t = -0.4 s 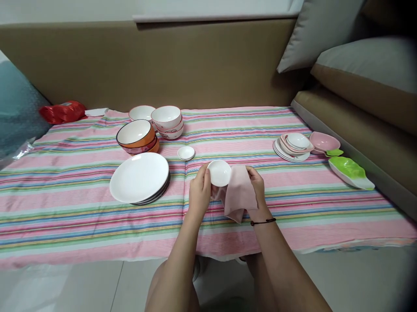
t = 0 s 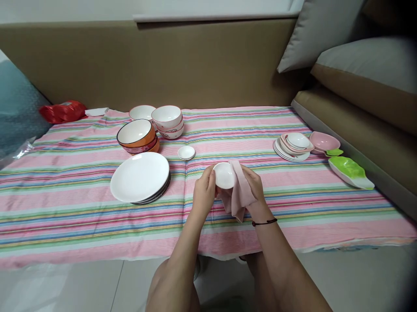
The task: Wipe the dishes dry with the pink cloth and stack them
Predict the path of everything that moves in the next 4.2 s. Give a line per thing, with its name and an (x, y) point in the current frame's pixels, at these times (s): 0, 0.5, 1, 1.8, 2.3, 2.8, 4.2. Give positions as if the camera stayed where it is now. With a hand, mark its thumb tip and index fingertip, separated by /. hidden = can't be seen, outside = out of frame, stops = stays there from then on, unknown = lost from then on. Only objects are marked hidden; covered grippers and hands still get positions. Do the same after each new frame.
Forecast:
small white dish: (225, 175) (229, 180) (218, 173) (228, 180) (228, 182) (220, 185) (208, 197)
pink cloth: (238, 191) (234, 195) (226, 186) (233, 193) (233, 196) (227, 201) (217, 199)
left hand: (215, 171)/(222, 167) (229, 185)/(229, 174) (212, 174)/(218, 169) (219, 172)/(226, 180) (222, 188)/(221, 174) unknown
right hand: (236, 170)/(232, 166) (229, 172)/(236, 183) (226, 174)/(229, 165) (226, 173)/(231, 179) (222, 178)/(228, 177) (219, 185)/(219, 180) (220, 193)/(224, 183)

